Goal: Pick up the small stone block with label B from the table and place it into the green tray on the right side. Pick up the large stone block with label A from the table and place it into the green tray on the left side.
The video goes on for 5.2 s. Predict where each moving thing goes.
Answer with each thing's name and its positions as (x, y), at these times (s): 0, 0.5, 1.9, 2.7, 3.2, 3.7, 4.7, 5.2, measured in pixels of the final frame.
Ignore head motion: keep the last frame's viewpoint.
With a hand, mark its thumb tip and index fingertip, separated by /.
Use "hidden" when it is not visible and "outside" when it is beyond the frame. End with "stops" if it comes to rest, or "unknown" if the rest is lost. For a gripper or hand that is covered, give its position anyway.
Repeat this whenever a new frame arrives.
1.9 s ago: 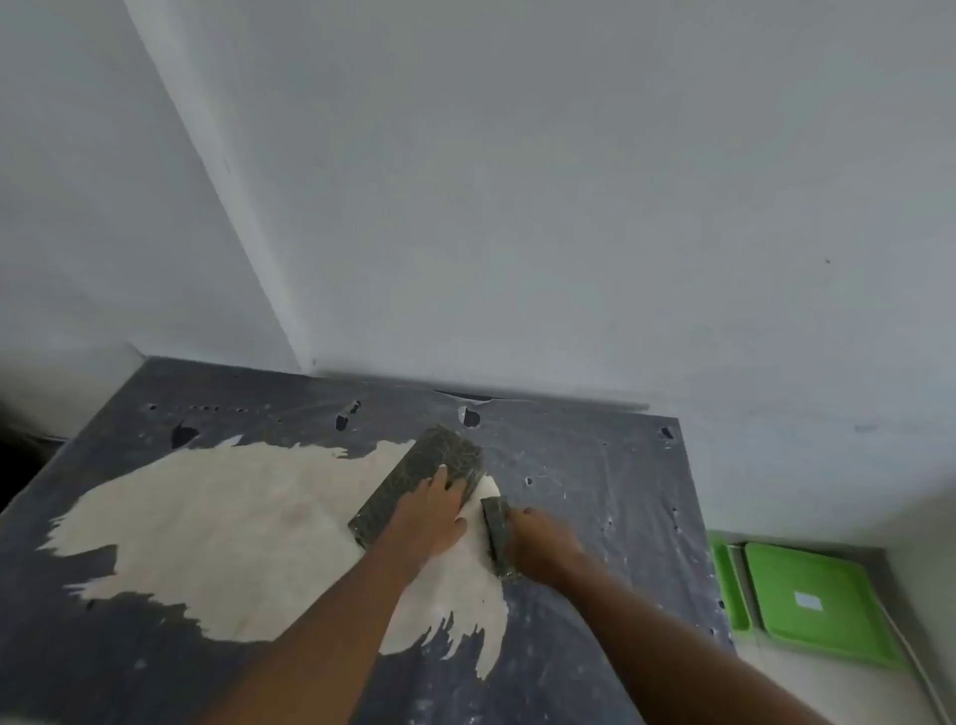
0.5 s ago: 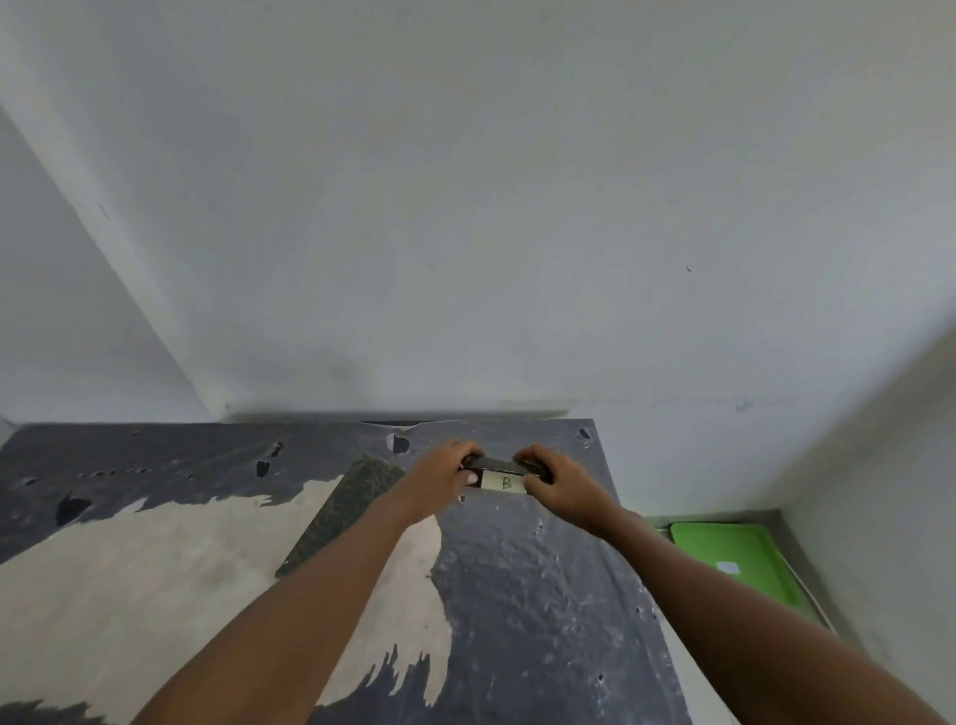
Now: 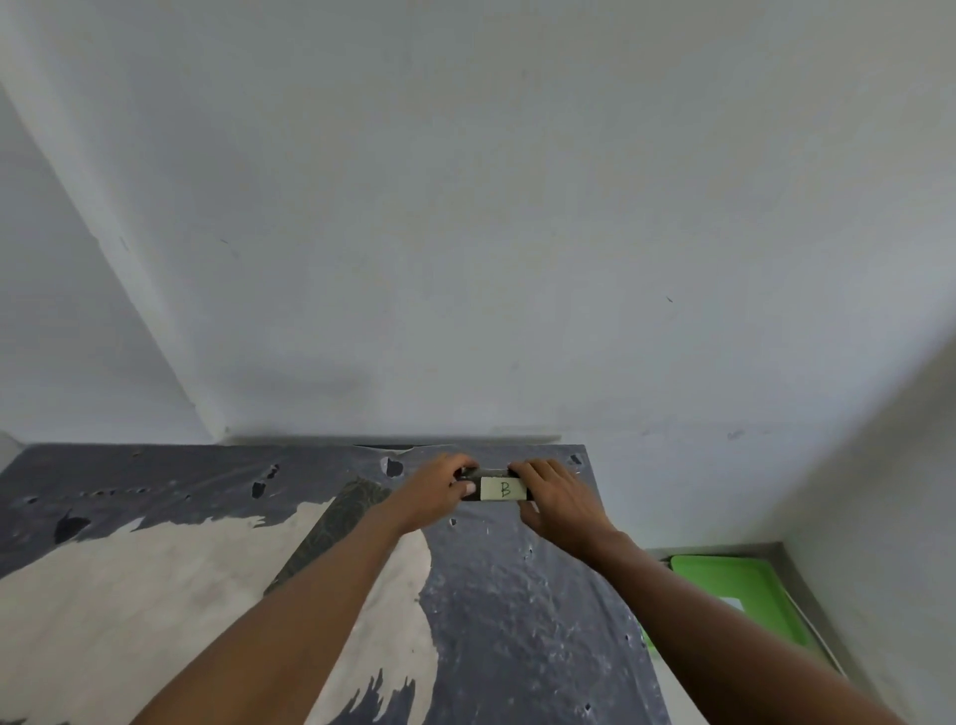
small dark stone block labeled B: (496, 487) (535, 543) outside (795, 621) (756, 628) (725, 592) (713, 580) (713, 580)
left hand: (471, 483)/(476, 462) (519, 562)/(520, 524) (934, 664)/(900, 605) (759, 635)/(750, 606) (723, 638)/(716, 612) (703, 604)/(697, 584) (709, 607)/(703, 585) (761, 566)/(751, 538)
right hand: (521, 496)/(512, 469) (559, 567)/(550, 527) outside (812, 631)/(799, 609) (769, 634)/(759, 618) (736, 599)/(728, 584) (741, 599)/(733, 581) (794, 560)/(785, 536)

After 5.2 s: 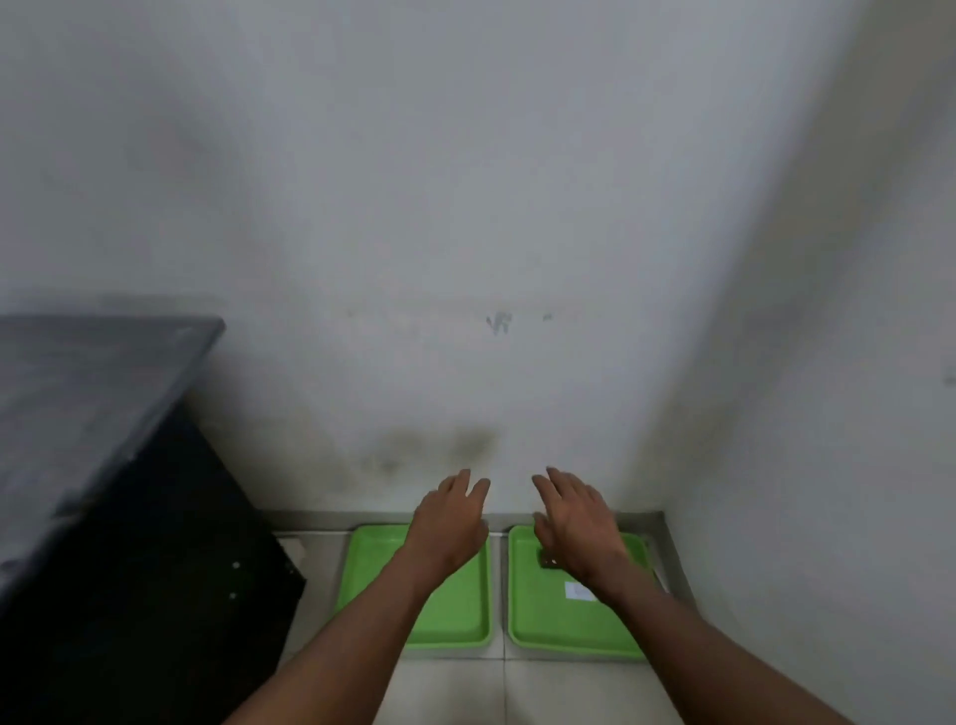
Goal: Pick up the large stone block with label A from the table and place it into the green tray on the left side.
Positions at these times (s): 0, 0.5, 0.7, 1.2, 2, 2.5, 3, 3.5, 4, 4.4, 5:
left hand: (477, 517)/(481, 473) (296, 314)/(310, 242) outside/(55, 282) outside outside outside outside outside outside outside outside
right hand: (539, 510)/(539, 471) (424, 274)/(427, 204) (150, 274)/(175, 186) outside outside outside outside outside outside outside outside

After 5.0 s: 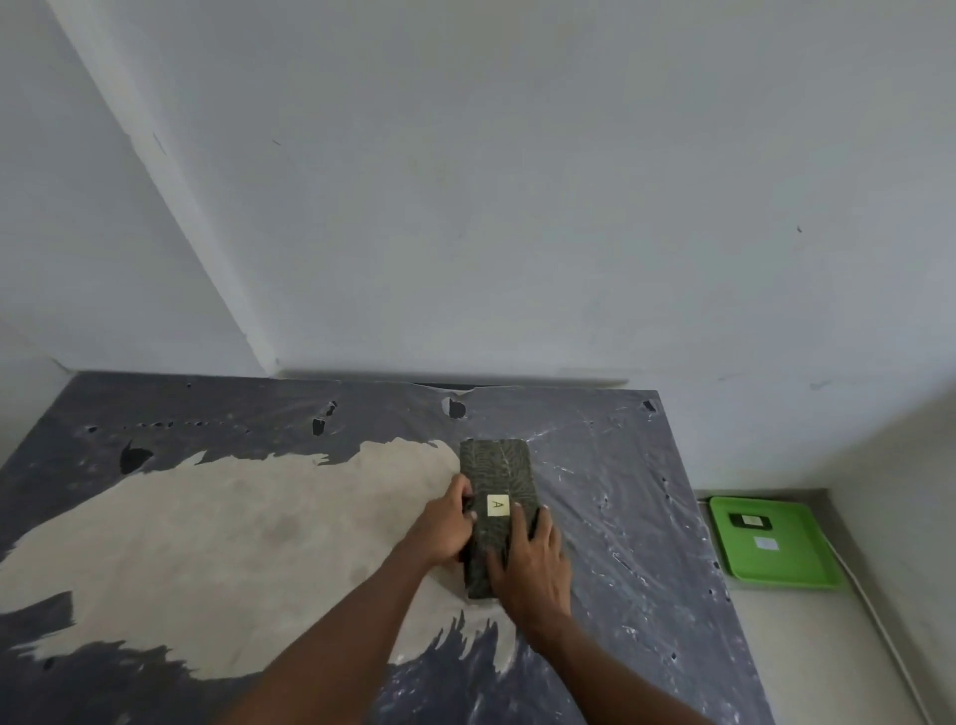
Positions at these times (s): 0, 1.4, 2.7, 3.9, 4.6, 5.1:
large dark stone block labeled A: (497, 516) (553, 518) (875, 612) (696, 540) (653, 521) (642, 515)
left hand: (470, 509)/(472, 496) (550, 565)/(534, 475) (929, 696)/(877, 577) (713, 575)/(698, 523) (667, 545)/(653, 500) (650, 534)/(645, 495)
right hand: (485, 545)/(520, 502) (601, 555)/(586, 478) outside/(953, 591) (758, 577)/(758, 536) (706, 567)/(707, 536) (692, 572)/(692, 543)

